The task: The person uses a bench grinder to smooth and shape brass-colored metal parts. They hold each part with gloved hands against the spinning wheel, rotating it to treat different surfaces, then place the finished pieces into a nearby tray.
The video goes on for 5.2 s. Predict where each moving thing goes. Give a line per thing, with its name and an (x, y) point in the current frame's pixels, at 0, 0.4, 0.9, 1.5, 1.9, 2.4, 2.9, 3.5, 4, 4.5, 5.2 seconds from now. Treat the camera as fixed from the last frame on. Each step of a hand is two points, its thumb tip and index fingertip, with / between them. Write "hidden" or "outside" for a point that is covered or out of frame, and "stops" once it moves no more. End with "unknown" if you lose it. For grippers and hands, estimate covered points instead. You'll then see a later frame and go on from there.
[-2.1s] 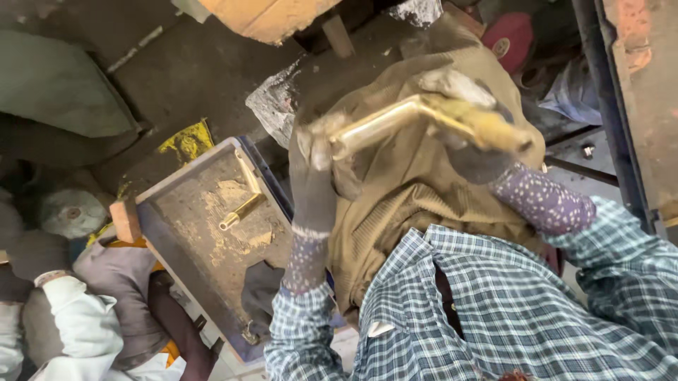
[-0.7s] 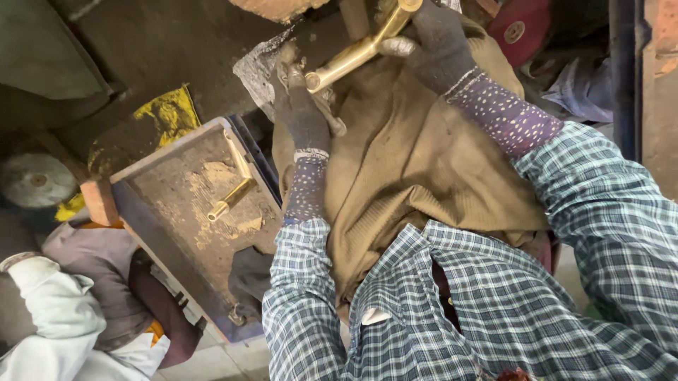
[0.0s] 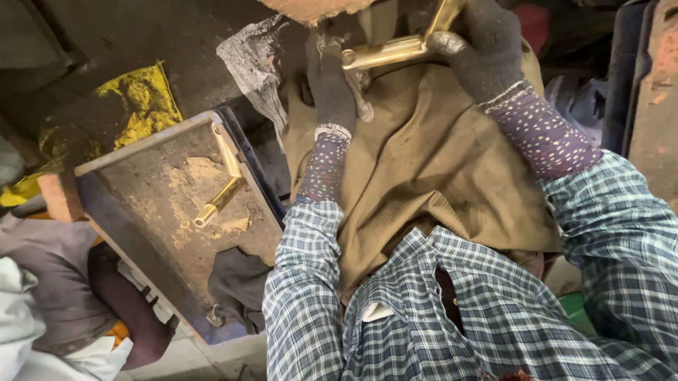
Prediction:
bent brass spout: (420, 45) (441, 42) (415, 50) (448, 42) (446, 46) (430, 53) (444, 54) (440, 192) (441, 252) (439, 260) (423, 101)
left hand: (331, 47)/(327, 31) (357, 37)/(356, 27) (327, 46)/(327, 31) (366, 28)/(380, 33) (371, 38)/(382, 39) (352, 49)/(359, 57) (360, 49)/(372, 53) (347, 136)/(346, 92) (340, 185)/(363, 143) (363, 180)/(367, 157) (342, 134)/(333, 113)
right hand: (437, 42)/(449, 31) (460, 27)/(471, 22) (435, 11)/outside outside (468, 9)/outside (453, 1)/outside outside (457, 216)/(465, 179) (447, 288)/(451, 232) (448, 302)/(467, 277) (426, 119)/(432, 90)

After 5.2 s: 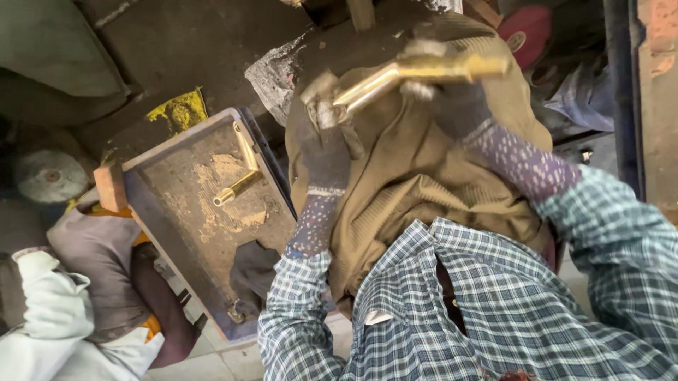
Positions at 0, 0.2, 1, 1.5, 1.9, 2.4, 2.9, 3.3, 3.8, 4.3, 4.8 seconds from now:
bent brass spout: (400, 71) (386, 47) (382, 40) (382, 37) (380, 49) (388, 45) (413, 58) (424, 127) (422, 105) (408, 38) (412, 25)
left hand: (327, 104)/(321, 91) (325, 83)/(312, 68) (326, 70)/(310, 53) (322, 71)/(311, 56) (314, 79)/(308, 67) (313, 74)/(311, 65) (324, 57)/(338, 51) (312, 98)/(333, 80) (309, 88)/(333, 79) (332, 36)/(356, 52) (336, 28)/(361, 49)
right hand: (407, 89)/(410, 62) (393, 55)/(395, 32) (390, 38)/(399, 24) (391, 21)/(396, 25) (388, 26)/(391, 23) (395, 20)/(396, 13) (421, 60)/(441, 36) (426, 154)/(447, 120) (425, 123)/(436, 94) (416, 34)/(432, 18) (420, 18)/(433, 7)

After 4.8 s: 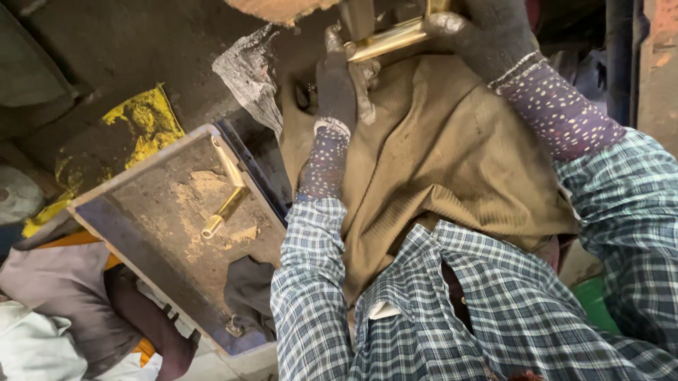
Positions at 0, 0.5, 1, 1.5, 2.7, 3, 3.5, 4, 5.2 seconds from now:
bent brass spout: (420, 31) (416, 33) (429, 19) (409, 37) (418, 236) (416, 237) (419, 221) (382, 217) (328, 173)
left hand: (333, 36)/(361, 55) (331, 42)/(352, 48) (340, 25)/(371, 43) (320, 44)/(351, 59) (356, 148)/(365, 116) (355, 141)/(366, 121) (341, 113)/(349, 96) (409, 237)/(376, 221) (325, 183)/(314, 167)
right hand: (430, 25)/(445, 12) (421, 19)/(428, 4) outside (410, 14)/(426, 6) (421, 280)/(424, 255) (420, 293)/(416, 257) (413, 270)/(416, 234) (396, 248)/(391, 233) (474, 156)/(467, 135)

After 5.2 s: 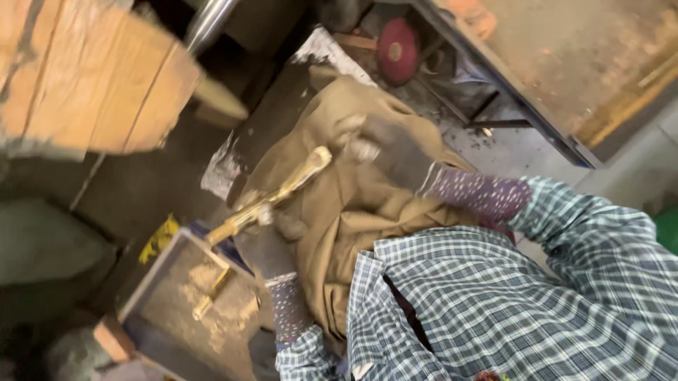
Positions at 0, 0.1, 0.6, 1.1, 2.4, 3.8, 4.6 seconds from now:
bent brass spout: (270, 201) (258, 186) (253, 165) (249, 162) (268, 127) (254, 127) (248, 156)
orange polishing compound bar: (470, 15) (470, 15) (470, 15) outside hidden (235, 112) outside
left hand: (270, 210)/(257, 200) (251, 196)/(237, 190) (238, 177)/(227, 179) (249, 173)/(242, 168) (258, 138)/(251, 137) (262, 126)/(247, 119) (252, 182)/(251, 176)
right hand: (356, 141)/(348, 129) (410, 70)/(420, 67) (482, 12)/outside (477, 12)/(493, 7) unknown

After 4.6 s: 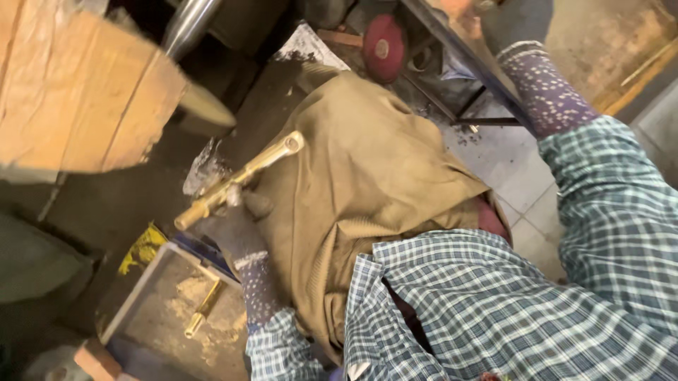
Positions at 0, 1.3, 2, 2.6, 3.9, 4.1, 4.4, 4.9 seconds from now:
bent brass spout: (242, 178) (291, 193) (270, 224) (276, 190) (282, 210) (282, 213) (277, 219) (283, 179)
orange polishing compound bar: (456, 8) outside stops
left hand: (247, 204)/(246, 198) (217, 248)/(208, 228) (250, 243)/(234, 233) (242, 220)/(239, 201) (291, 259)/(276, 248) (255, 240)/(242, 237) (264, 247)/(237, 238) (272, 202)/(257, 190)
right hand: (480, 6)/(489, 4) (345, 159)/(329, 162) (317, 185)/(307, 183) (322, 165)/(313, 159) (314, 186)/(315, 184) (309, 198)/(320, 191) (311, 211)/(315, 200) (323, 155)/(314, 155)

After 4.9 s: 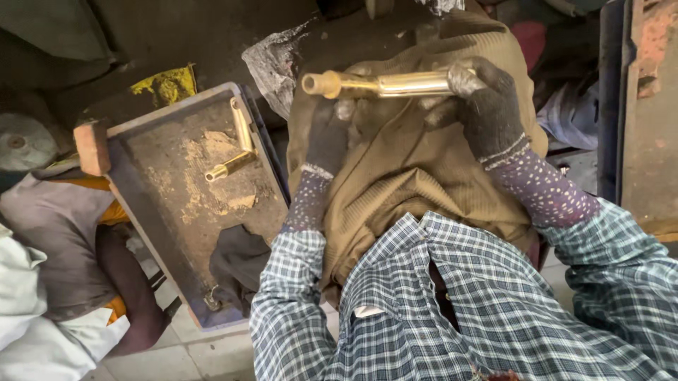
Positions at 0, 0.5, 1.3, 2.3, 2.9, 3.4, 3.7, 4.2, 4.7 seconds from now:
bent brass spout: (381, 86) (371, 55) (375, 39) (370, 42) (381, 44) (364, 44) (381, 44) (372, 45) (355, 53)
left hand: (345, 108)/(335, 90) (347, 86)/(345, 64) (360, 51)/(356, 32) (350, 46)/(342, 30) (358, 43)/(364, 39) (341, 35)/(343, 34) (362, 42)/(364, 35) (349, 41)/(353, 32) (332, 49)/(339, 45)
right hand: (459, 72)/(439, 74) (434, 32)/(423, 37) (426, 11)/(417, 18) (426, 24)/(420, 25) (443, 36)/(440, 23) (422, 51)/(423, 28) (440, 46)/(443, 20) (434, 32)/(430, 22) (414, 39)/(404, 41)

